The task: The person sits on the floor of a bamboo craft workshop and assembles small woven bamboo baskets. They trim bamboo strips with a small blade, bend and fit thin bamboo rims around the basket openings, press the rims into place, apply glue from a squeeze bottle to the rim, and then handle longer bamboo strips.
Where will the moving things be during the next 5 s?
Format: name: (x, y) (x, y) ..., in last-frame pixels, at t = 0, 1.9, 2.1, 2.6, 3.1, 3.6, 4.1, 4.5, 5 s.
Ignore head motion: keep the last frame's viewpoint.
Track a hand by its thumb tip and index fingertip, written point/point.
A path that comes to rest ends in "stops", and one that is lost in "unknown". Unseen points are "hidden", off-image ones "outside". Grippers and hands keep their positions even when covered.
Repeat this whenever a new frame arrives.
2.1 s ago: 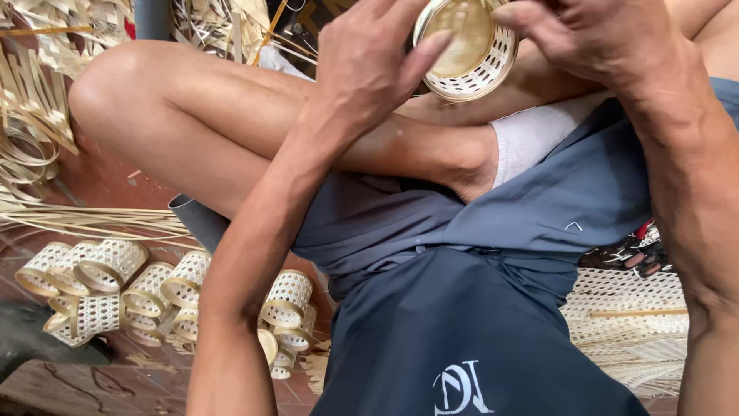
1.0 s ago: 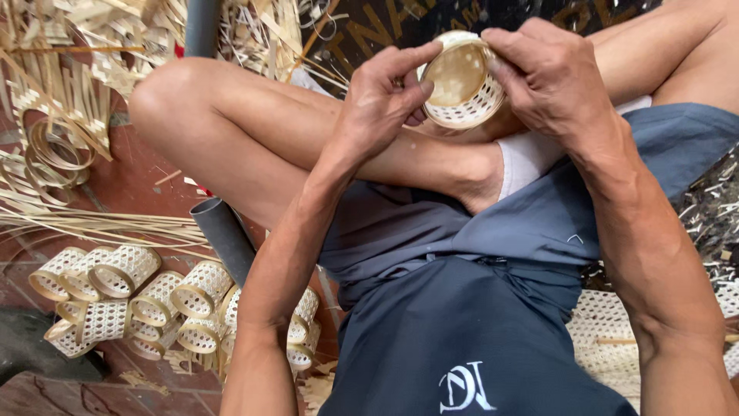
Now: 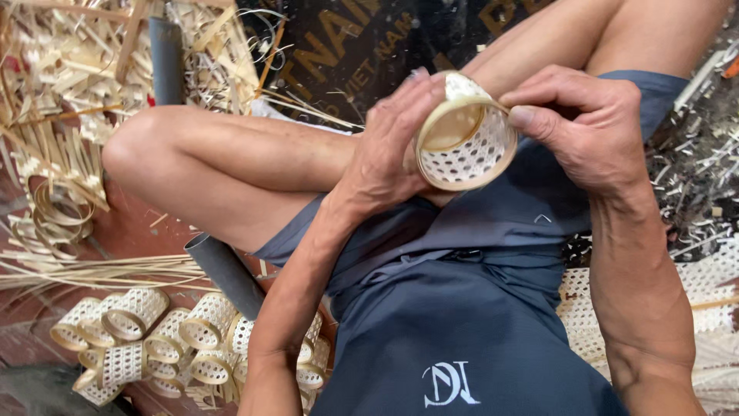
small woven bamboo basket: (464, 134) (463, 159) (474, 190) (477, 206) (483, 211) (485, 196) (491, 193) (492, 194) (488, 184)
glue squeeze bottle with red cap: hidden hidden (633, 55) (647, 80) (660, 109) (665, 135) (633, 176) (628, 184) (691, 177)
left hand: (455, 165)/(442, 88) (451, 246)/(426, 102) (448, 275)/(440, 128) (462, 282)/(445, 138) (466, 282)/(451, 145) (472, 268)/(449, 132) (487, 269)/(466, 121) (488, 267)/(466, 126) (483, 252)/(434, 121)

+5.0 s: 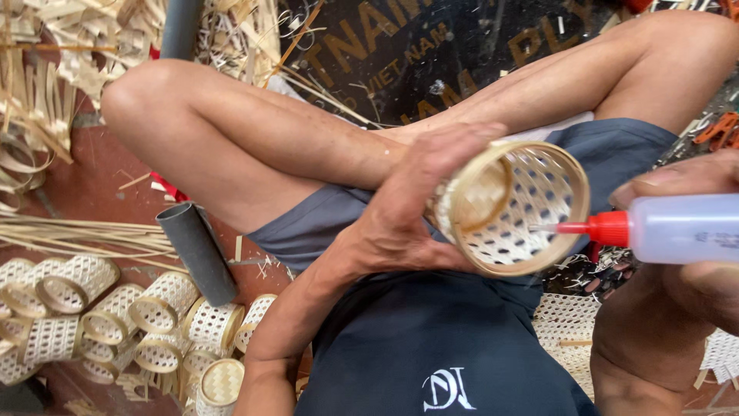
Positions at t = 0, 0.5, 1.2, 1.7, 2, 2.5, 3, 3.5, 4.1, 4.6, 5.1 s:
small woven bamboo basket: (510, 208) (495, 177) (493, 181) (495, 189) (504, 200) (508, 209) (507, 213) (518, 225) (525, 191) (521, 108) (519, 107)
glue squeeze bottle with red cap: (676, 229) (662, 250) (661, 254) (661, 265) (704, 236) (714, 222) (714, 227) (715, 217) (712, 184) (678, 138) (679, 139)
left hand: (488, 269)/(477, 143) (494, 240)/(452, 106) (489, 242)/(454, 112) (489, 239)/(456, 123) (500, 236)/(462, 141) (501, 251)/(470, 149) (498, 259)/(468, 150) (501, 268)/(487, 163) (508, 260)/(498, 117) (530, 187)/(481, 39) (528, 185)/(479, 43)
right hand: (644, 257)/(679, 177) (655, 280)/(694, 181) (648, 278)/(683, 194) (643, 286)/(673, 208) (671, 266)/(695, 200) (723, 262)/(724, 206) (724, 249)/(733, 191) (706, 255)/(718, 179) (708, 228)/(716, 156) (654, 161)/outside (647, 168)/(734, 100)

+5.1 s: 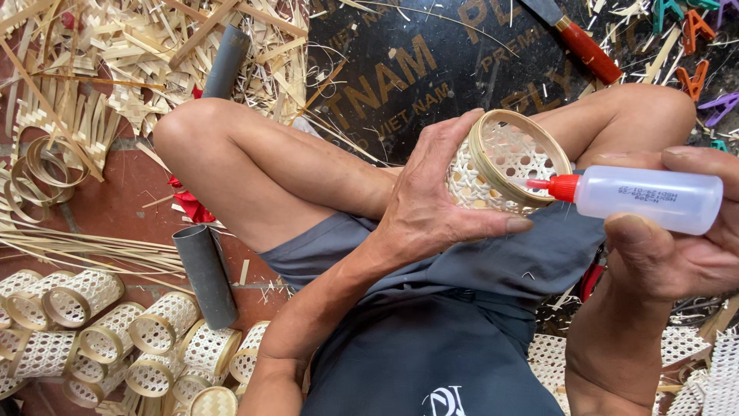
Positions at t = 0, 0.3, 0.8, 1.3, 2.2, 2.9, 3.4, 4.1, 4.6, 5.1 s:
small woven bamboo basket: (508, 163) (500, 181) (485, 252) (480, 253) (475, 239) (473, 241) (432, 243) (484, 290) (457, 293) (451, 181)
glue squeeze bottle with red cap: (639, 196) (649, 216) (509, 231) (485, 220) (473, 244) (475, 291) (593, 246) (697, 206) (670, 227) (669, 222)
left hand: (517, 228)/(476, 111) (490, 248)/(468, 124) (448, 318)/(466, 186) (462, 313)/(478, 189) (460, 281)/(444, 195) (480, 288)/(434, 164) (393, 265)/(397, 166) (376, 284)/(543, 218) (355, 287)/(525, 245) (357, 166)/(457, 135)
right hand: (615, 219)/(678, 169) (595, 234)/(648, 184) (517, 264)/(510, 215) (535, 269)/(501, 215) (518, 314)/(482, 236) (504, 322)/(486, 268) unknown

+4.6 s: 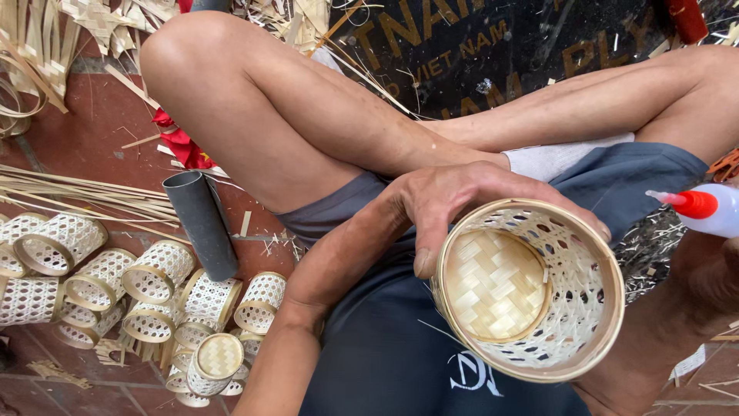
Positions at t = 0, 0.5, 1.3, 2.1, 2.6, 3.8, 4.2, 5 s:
small woven bamboo basket: (527, 289) (514, 150) (508, 99) (491, 112) (521, 128) (522, 152) (467, 46) (502, 11)
glue squeeze bottle with red cap: (710, 208) (717, 205) (564, 217) (635, 177) (631, 164) (583, 205) outside outside
left hand: (408, 274)/(602, 236) (404, 122)/(523, 91) (412, 92)/(527, 105) (432, 147)/(488, 91) (435, 127)/(530, 124) (452, 140)/(530, 161) (424, 73)/(445, 18) (408, 83)/outside
right hand: (733, 243)/(725, 221) (731, 240)/(694, 208) (553, 249)/(596, 188) (592, 195)/(602, 156) (601, 200)/(660, 159) (561, 223)/(624, 192) outside unknown

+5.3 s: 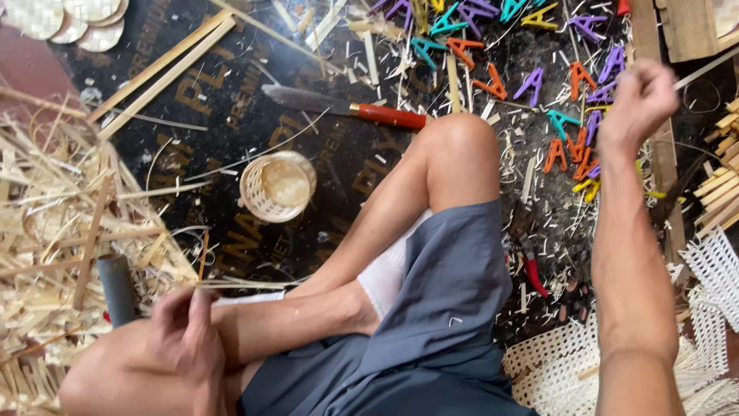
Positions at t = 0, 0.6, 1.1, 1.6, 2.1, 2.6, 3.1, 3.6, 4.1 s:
small woven bamboo basket: (277, 186) (297, 157) (315, 186) (346, 198) (345, 197) (349, 196) (350, 190) (347, 185) (216, 194)
knife with red wooden handle: (352, 110) (313, 88) (331, 152) (302, 212) (311, 219) (295, 224) (291, 222) (421, 150) (242, 100)
left hand: (205, 284)/(201, 279) (270, 177)/(275, 173) (314, 231)/(273, 188) (351, 222)/(309, 173) (346, 215)/(317, 176) (351, 216)/(318, 175) (350, 208)/(318, 168) (322, 198)/(304, 170) (216, 228)/(222, 210)
right hand: (625, 64)/(624, 54) (366, 88)/(370, 74) (414, 145)/(414, 130) (346, 218)/(350, 203) (336, 220)/(334, 210) (336, 215)/(336, 207) (350, 201)/(347, 195) (473, 125)/(474, 109) (293, 75)/(274, 57)

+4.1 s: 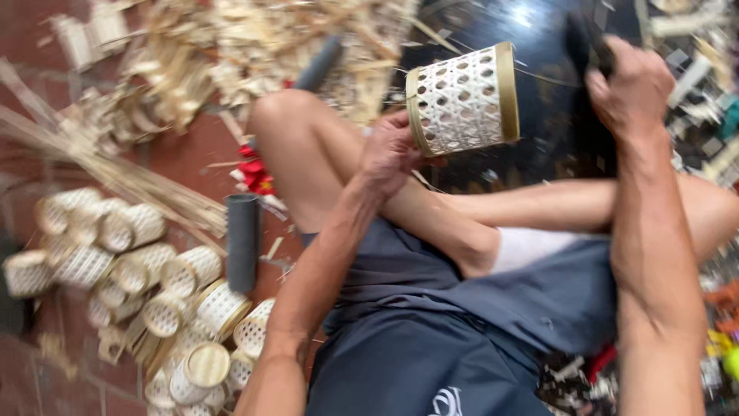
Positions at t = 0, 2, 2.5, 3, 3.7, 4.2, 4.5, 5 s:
small woven bamboo basket: (462, 101) (61, 277) (103, 264) (103, 264) (103, 264) hidden hidden hidden
knife with red wooden handle: (595, 55) hidden hidden hidden (713, 75) (713, 75) (723, 76) (697, 111)
left hand: (428, 124)/(442, 115) (98, 277)/(91, 282) (104, 274)/(119, 286) (208, 222)/(198, 213) (355, 132)/(354, 111) (452, 165)/(459, 136) (517, 129)/(559, 77) (421, 130)/(427, 117)

